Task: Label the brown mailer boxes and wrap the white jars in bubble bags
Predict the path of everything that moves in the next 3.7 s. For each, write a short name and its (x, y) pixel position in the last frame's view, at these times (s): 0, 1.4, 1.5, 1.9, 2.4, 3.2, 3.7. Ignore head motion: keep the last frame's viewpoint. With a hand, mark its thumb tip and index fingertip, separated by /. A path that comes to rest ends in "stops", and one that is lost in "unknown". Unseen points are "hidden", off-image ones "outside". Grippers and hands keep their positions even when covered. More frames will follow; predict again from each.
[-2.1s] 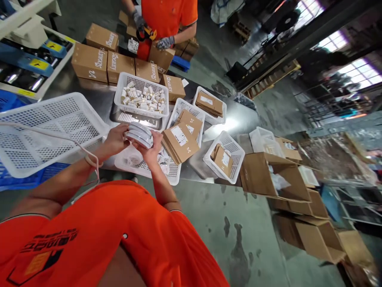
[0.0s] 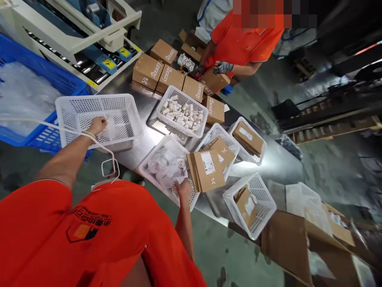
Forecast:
round white jar: (180, 184) (176, 154) (169, 155) (165, 157) (163, 159) (187, 185) hidden
clear bubble bag: (107, 129) (165, 162) (161, 162) (161, 161) (162, 162) (186, 184) hidden
left hand: (115, 116)/(109, 122) (158, 156)/(167, 148) (159, 157)/(169, 148) (156, 159)/(169, 150) (161, 166)/(172, 157) (172, 186)/(178, 197) unknown
right hand: (177, 185)/(182, 181) (177, 161)/(187, 158) unknown

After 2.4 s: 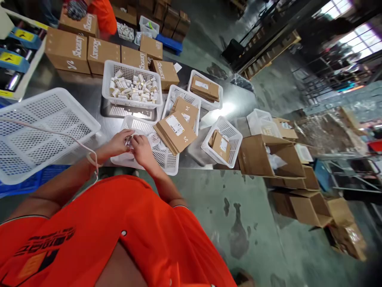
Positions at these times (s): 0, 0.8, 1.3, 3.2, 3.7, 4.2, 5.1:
large white perforated basket: (42, 134) (42, 134) hidden hidden hidden outside outside
round white jar: (130, 142) (163, 154) hidden hidden hidden hidden hidden
clear bubble bag: (130, 144) (162, 154) hidden hidden hidden hidden hidden
left hand: (129, 149)/(137, 136) (150, 161)/(159, 167) unknown
right hand: (128, 147)/(126, 145) (163, 154)/(164, 151) (149, 152)/(147, 150) unknown

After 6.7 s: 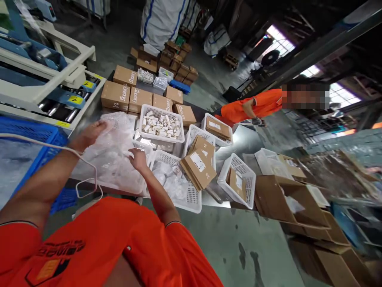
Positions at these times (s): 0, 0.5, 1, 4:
bunch of clear bubble bags: (113, 147) (140, 167) (117, 160) (113, 163)
right hand: (126, 156)/(127, 150) (156, 143)/(157, 145) (162, 146)/(161, 147) (153, 152)/(162, 143)

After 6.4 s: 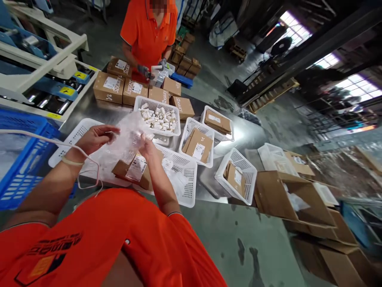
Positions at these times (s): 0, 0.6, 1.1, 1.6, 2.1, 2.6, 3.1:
clear bubble bag: (127, 137) (142, 149) (143, 148) (142, 146) (149, 147) (154, 147) (158, 146)
left hand: (112, 140)/(118, 130) (134, 140)/(130, 137) (133, 148)/(135, 147) (131, 150)/(139, 139) (144, 149)/(149, 141) (150, 153)/(159, 143) (152, 144)/(159, 137)
right hand: (137, 134)/(138, 135) (140, 143)/(146, 149) (171, 155)/(173, 159) unknown

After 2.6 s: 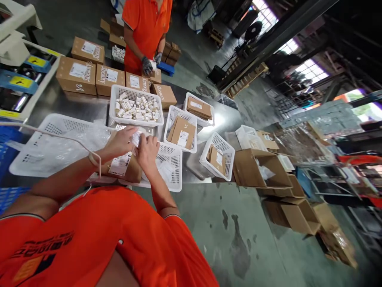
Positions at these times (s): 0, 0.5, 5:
white perforated basket: (152, 165) (152, 165) (183, 122)
stack of flat brown mailer boxes: (119, 166) (119, 166) (200, 116)
left hand: (132, 145)/(141, 134) (133, 136)/(141, 128) (175, 125)/(170, 119)
right hand: (136, 145)/(138, 134) (139, 145)/(145, 138) (212, 168)/(218, 165)

